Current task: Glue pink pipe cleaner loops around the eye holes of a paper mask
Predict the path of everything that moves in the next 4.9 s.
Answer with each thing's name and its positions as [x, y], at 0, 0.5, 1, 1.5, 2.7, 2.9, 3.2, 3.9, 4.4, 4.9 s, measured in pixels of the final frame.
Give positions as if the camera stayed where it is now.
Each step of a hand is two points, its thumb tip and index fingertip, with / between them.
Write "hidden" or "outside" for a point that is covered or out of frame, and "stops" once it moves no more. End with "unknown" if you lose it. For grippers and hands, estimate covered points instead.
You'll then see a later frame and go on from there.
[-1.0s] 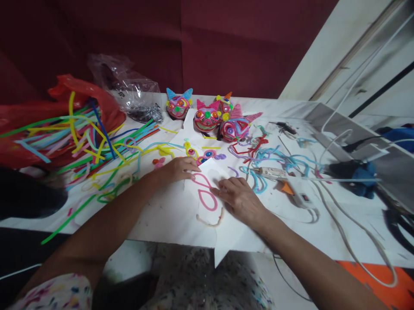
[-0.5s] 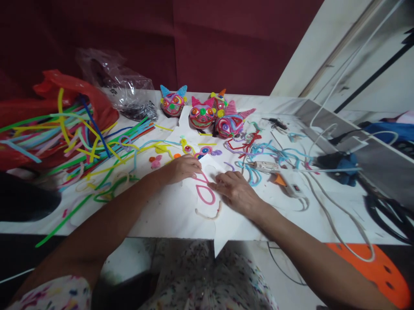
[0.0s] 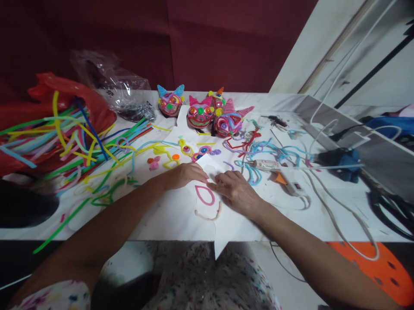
left hand: [201, 179]/[207, 186] [192, 164]/[195, 166] [199, 168]/[199, 172] [205, 178]/[205, 183] [204, 178]/[206, 182] [205, 179]/[207, 182] [205, 179]/[206, 184] stops

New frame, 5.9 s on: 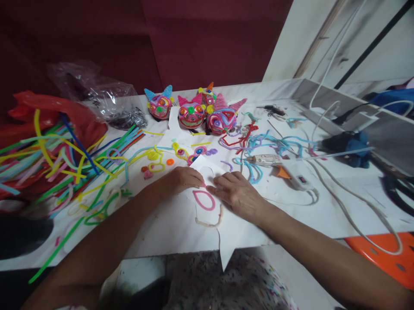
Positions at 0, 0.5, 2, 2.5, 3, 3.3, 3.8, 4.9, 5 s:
white hot glue gun with orange trigger: [282, 167] [282, 167] [297, 160] [252, 183] [243, 181] [242, 180] [242, 179] [243, 183] [243, 183]
right hand: [214, 192]/[207, 189] [213, 192]/[208, 188] [299, 182]/[313, 175] [260, 203]/[268, 187] [249, 198]/[257, 188] [246, 198]/[256, 188] [245, 195]/[257, 188] [247, 199]/[259, 193] [246, 198]/[258, 192]

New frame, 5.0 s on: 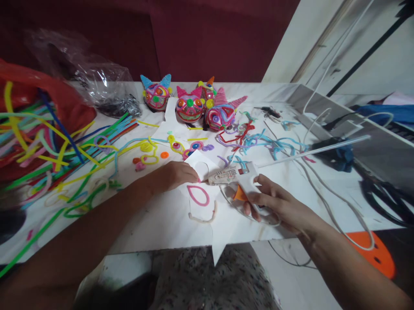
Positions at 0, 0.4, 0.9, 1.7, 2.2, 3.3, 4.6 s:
right hand: [242, 194]/[252, 190] [242, 195]/[253, 191] [244, 197]/[253, 192] [240, 198]/[251, 195] [237, 206]/[253, 203] [241, 200]/[251, 196] [241, 200]/[251, 194]

